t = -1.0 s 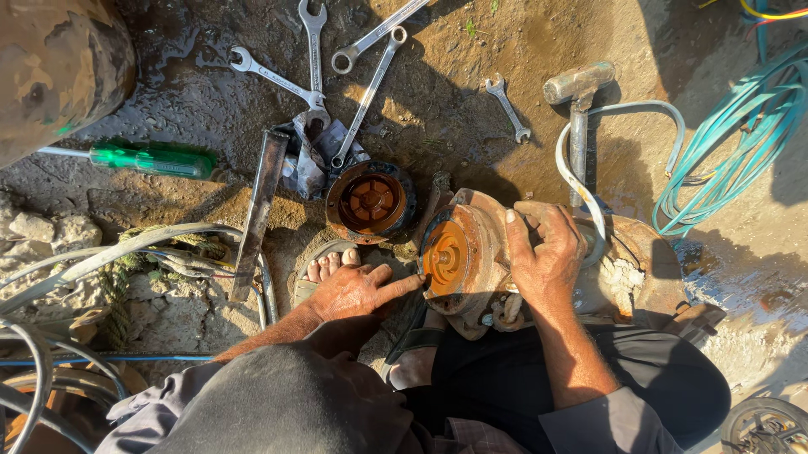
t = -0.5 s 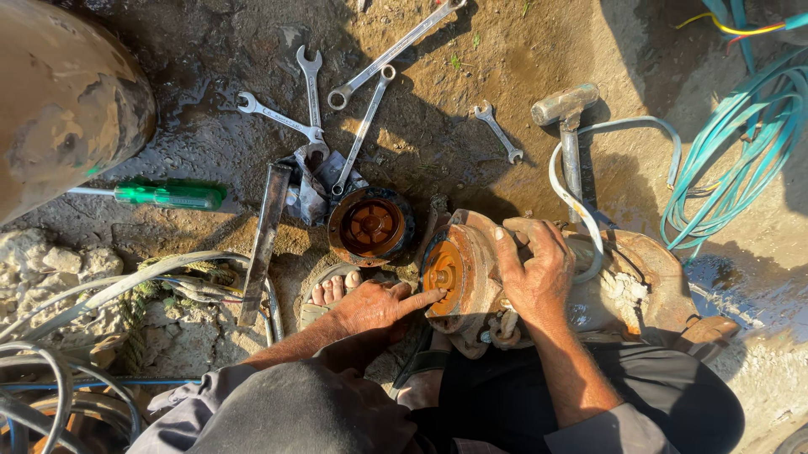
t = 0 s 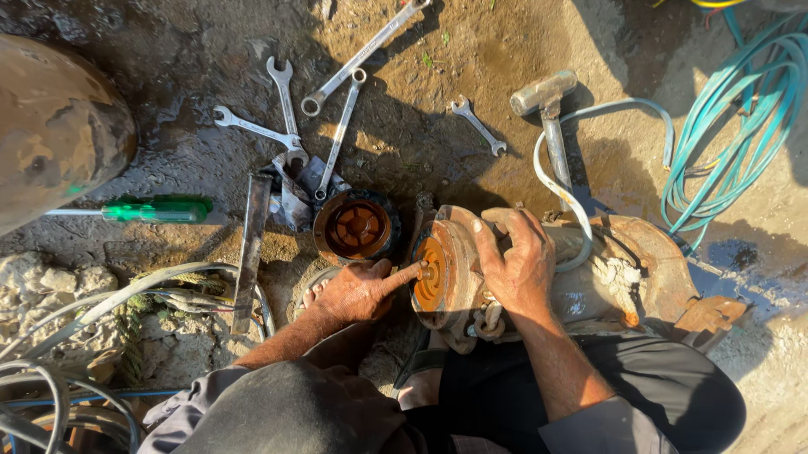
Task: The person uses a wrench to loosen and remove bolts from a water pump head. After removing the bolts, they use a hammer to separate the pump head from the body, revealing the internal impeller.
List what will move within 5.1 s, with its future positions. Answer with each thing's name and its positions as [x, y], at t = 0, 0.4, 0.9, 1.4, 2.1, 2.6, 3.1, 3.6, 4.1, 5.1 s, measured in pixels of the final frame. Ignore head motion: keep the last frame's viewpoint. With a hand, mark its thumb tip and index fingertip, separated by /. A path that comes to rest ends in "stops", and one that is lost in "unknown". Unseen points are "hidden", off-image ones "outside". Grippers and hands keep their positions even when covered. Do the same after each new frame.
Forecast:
small metal nut: [427, 270] [422, 277] [428, 273] [424, 273] [404, 281] [424, 273] [427, 272] hidden hidden hidden
left hand: [388, 293]/[419, 261] [395, 324]/[425, 284] [398, 297]/[433, 261] [403, 324]/[423, 265] [414, 297]/[411, 273] [434, 292]/[427, 261] [431, 288]/[426, 266] [374, 281]/[363, 268] [335, 267]/[314, 253] [362, 243]/[341, 244]

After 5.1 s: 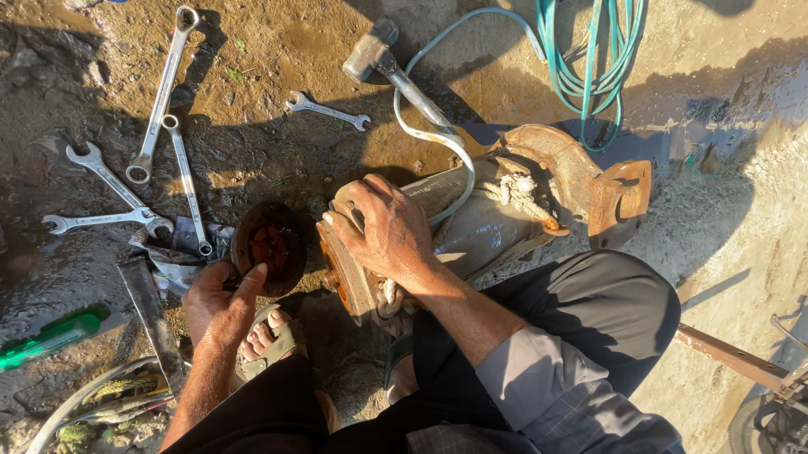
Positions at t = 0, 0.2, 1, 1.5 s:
round metal pump cap with rusty interior: [269, 248] [260, 256] [283, 246] [338, 153]
left hand: [263, 269]/[247, 280] [250, 280]/[241, 284] [236, 290]/[241, 274] [257, 288]/[267, 272]
right hand: [331, 217]/[344, 203] [332, 219]/[344, 203] [316, 243]/[336, 188] [376, 152]/[394, 121]

